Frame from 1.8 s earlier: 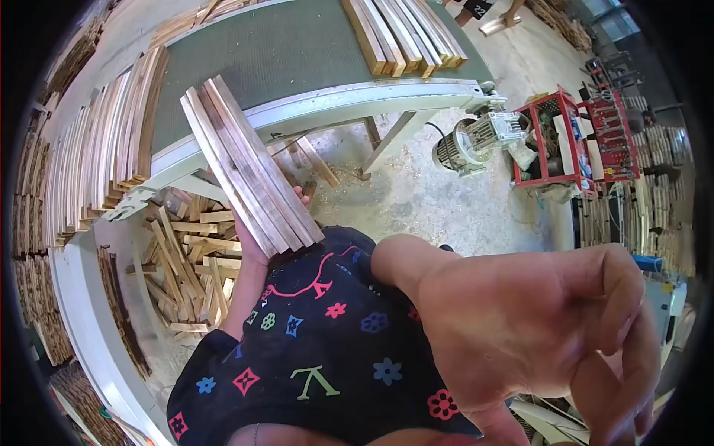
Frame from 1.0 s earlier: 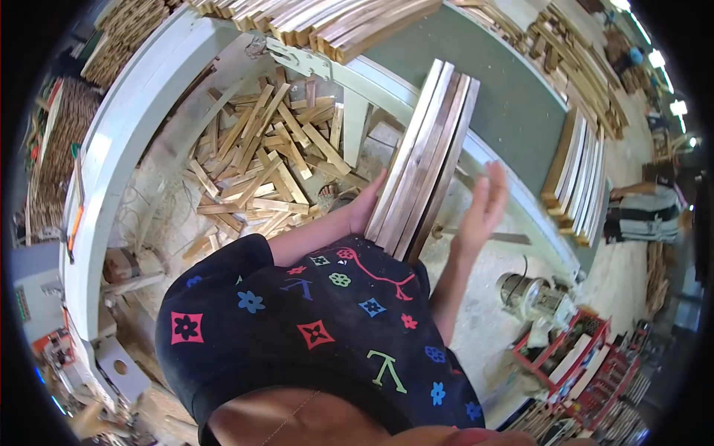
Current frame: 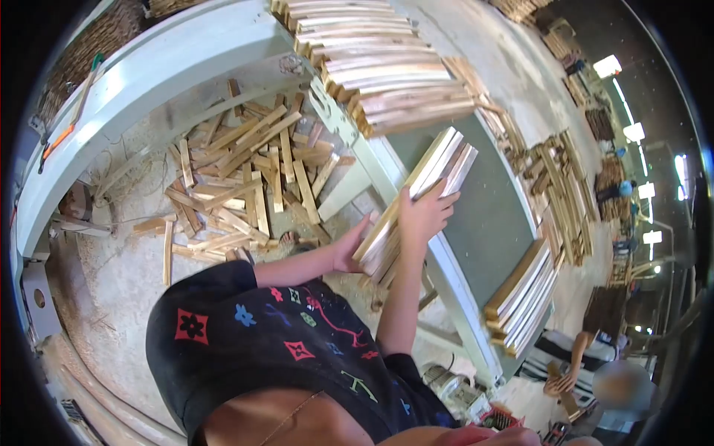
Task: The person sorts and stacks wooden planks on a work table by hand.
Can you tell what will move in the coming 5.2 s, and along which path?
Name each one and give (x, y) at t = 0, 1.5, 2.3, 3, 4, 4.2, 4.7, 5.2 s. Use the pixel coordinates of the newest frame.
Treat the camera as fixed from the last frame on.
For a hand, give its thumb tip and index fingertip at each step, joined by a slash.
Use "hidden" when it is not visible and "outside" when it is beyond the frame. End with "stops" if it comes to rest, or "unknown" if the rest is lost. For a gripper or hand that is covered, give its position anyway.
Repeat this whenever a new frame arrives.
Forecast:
bundle of wooden planks: (416, 203) (430, 146) (419, 122) stops
bundle of wooden planks: (517, 282) (517, 282) (515, 276) (507, 265) (388, 260) (393, 256) (430, 241) (414, 243)
left hand: (367, 217)/(395, 244) (394, 176)/(397, 201) (379, 147)/(402, 160) (353, 248)/(368, 269) (358, 269)/(369, 289) (361, 269)/(375, 291) (413, 217)/(444, 245) (402, 224)/(426, 250)
right hand: (408, 189)/(451, 180) (492, 296)/(499, 327) (490, 296)/(499, 327) (496, 273)/(520, 284) (400, 278)/(411, 268) (404, 272)/(414, 264) (433, 308)/(447, 283) (458, 283)/(447, 261)

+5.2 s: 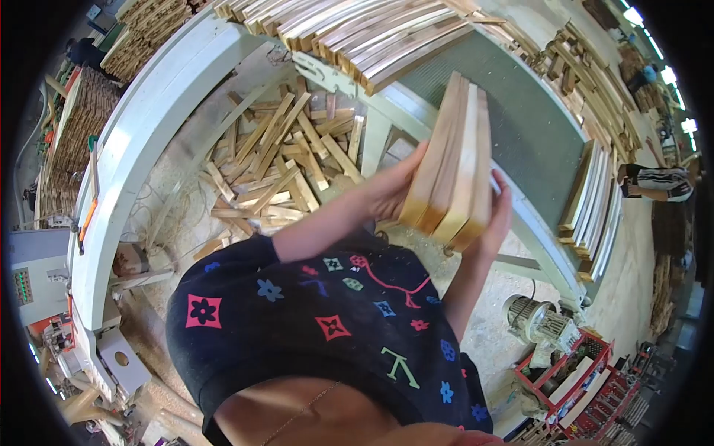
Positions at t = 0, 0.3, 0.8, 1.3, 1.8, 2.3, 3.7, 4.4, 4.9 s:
bundle of wooden planks: (455, 167) (434, 173) (438, 175) (437, 172) (437, 177) (431, 161) (423, 54) (412, 49) (412, 49)
bundle of pale wooden planks: (583, 196) (583, 196) (583, 196) (583, 196) (583, 196) (583, 196) (583, 196) (583, 196) (579, 171)
left hand: (422, 143)/(460, 164) (405, 183)/(433, 205) (400, 187)/(422, 203) (400, 187)/(423, 211) (397, 188)/(424, 221) (397, 189)/(424, 217) (339, 155)/(367, 171) (319, 220)/(320, 225) (315, 227)/(317, 236)
right hand: (507, 191)/(489, 172) (449, 170)/(458, 164) (460, 175)/(471, 170) (450, 171)/(479, 161) (458, 154)/(484, 146) (465, 197)/(486, 159) (425, 46)/(456, 43) (557, 206)/(584, 234) (580, 198)/(587, 232)

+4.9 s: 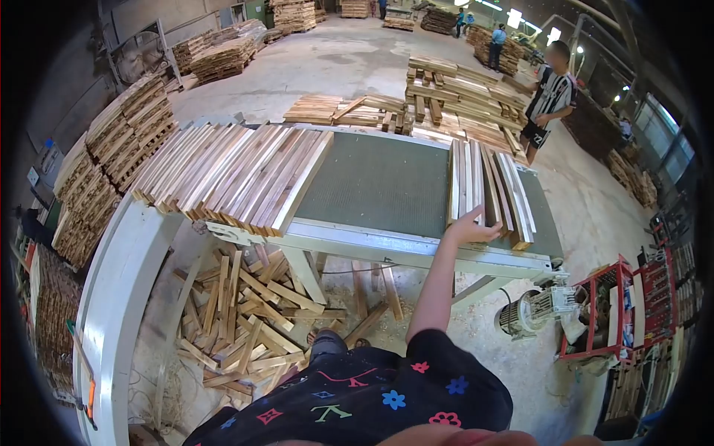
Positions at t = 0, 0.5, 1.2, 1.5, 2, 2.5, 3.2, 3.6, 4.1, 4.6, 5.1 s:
bundle of pale wooden planks: (467, 182) (464, 182) (393, 258) (398, 241) (395, 242) (386, 264) (392, 284) (384, 284) (362, 270) (338, 207) (300, 183)
left hand: (293, 360)/(300, 367) (274, 357)/(290, 360) (365, 266)/(403, 269) (361, 224)/(406, 224) (359, 226)/(406, 227) (361, 278)/(400, 281) (362, 300)/(391, 308) (356, 305)/(385, 310) (342, 294)/(370, 298) (305, 267)/(348, 266) (271, 357)/(279, 366)
right hand: (476, 203)/(501, 220) (449, 192)/(480, 186) (390, 318)/(414, 279) (403, 299)/(422, 255) (409, 294)/(413, 262) (453, 297)/(474, 267) (405, 268)/(404, 261) (389, 271)/(388, 266) (341, 280)/(372, 244) (312, 196)/(344, 172) (450, 191)/(471, 183)

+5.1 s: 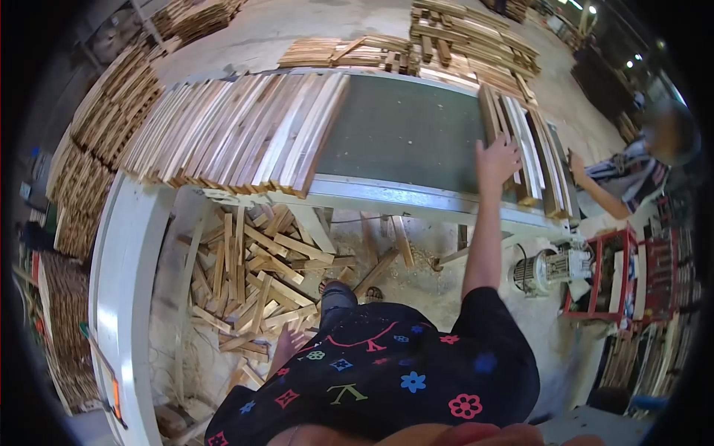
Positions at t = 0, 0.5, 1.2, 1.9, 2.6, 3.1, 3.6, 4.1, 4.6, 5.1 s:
bundle of brown and white planks: (503, 139) (502, 138) (508, 140) (443, 228) (429, 221) (392, 250) (386, 256) (386, 254) (410, 232) (395, 231)
left hand: (286, 321)/(295, 327) (304, 314)/(307, 318) (287, 333)/(297, 338) (423, 230)/(463, 235) (408, 221)/(444, 223) (367, 265)/(404, 269) (365, 282)/(403, 286) (369, 289)/(404, 296) (385, 269)/(408, 272) (377, 269)/(400, 271)
right hand: (477, 143)/(500, 136) (487, 151)/(512, 149) (500, 171)/(524, 159) (444, 288)/(477, 261) (462, 287)/(474, 269) (414, 267)/(418, 249) (356, 277)/(354, 250) (385, 303)/(362, 280) (408, 190)/(420, 200) (365, 227)/(403, 192)

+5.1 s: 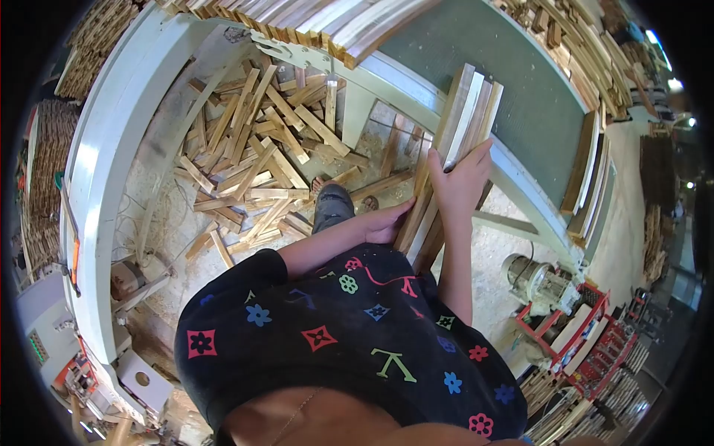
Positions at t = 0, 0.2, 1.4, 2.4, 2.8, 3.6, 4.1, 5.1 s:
bundle of brown and white planks: (451, 167) (443, 120) (431, 164) (443, 159) (439, 143) (401, 13) stops
bundle of mostly brown planks: (587, 174) (587, 174) (587, 174) (587, 174) (587, 174) (587, 174) (577, 157) (489, 174)
left hand: (414, 195)/(431, 208) (406, 160)/(428, 172) (397, 191)/(426, 205) (411, 180)/(440, 196) (405, 164)/(435, 182) (348, 191)/(346, 187) (357, 220)/(347, 207) (472, 176)/(493, 201)
right hand: (434, 150)/(491, 139) (422, 95)/(481, 83) (479, 124)/(488, 134) (468, 136)/(477, 149) (417, 128)/(463, 99) (573, 167)/(597, 181) (572, 164)/(598, 173) (471, 227)/(525, 209)

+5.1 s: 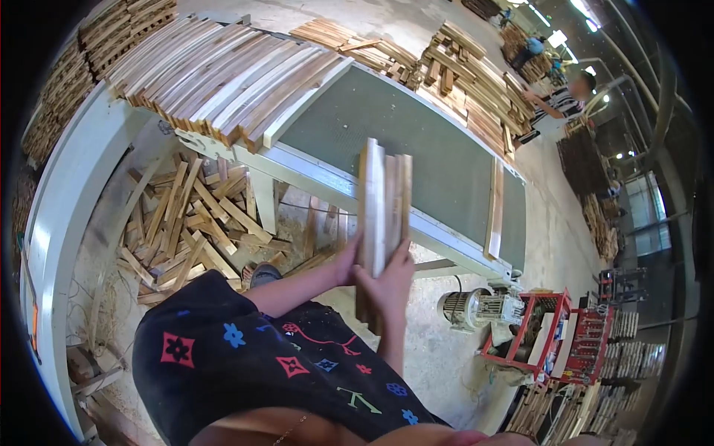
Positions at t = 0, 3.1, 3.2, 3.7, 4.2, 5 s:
bundle of mostly brown planks: (384, 223) (333, 225) (333, 226) (333, 224) (338, 224) (341, 237)
left hand: (357, 226)/(388, 244) (297, 243)/(329, 258) (298, 242)/(330, 255) (302, 243)/(335, 257) (291, 190)/(337, 196) (296, 245)/(329, 260)
right hand: (365, 270)/(415, 239) outside outside (384, 246)/(389, 227) (348, 319)/(378, 265) (354, 251)/(354, 234)

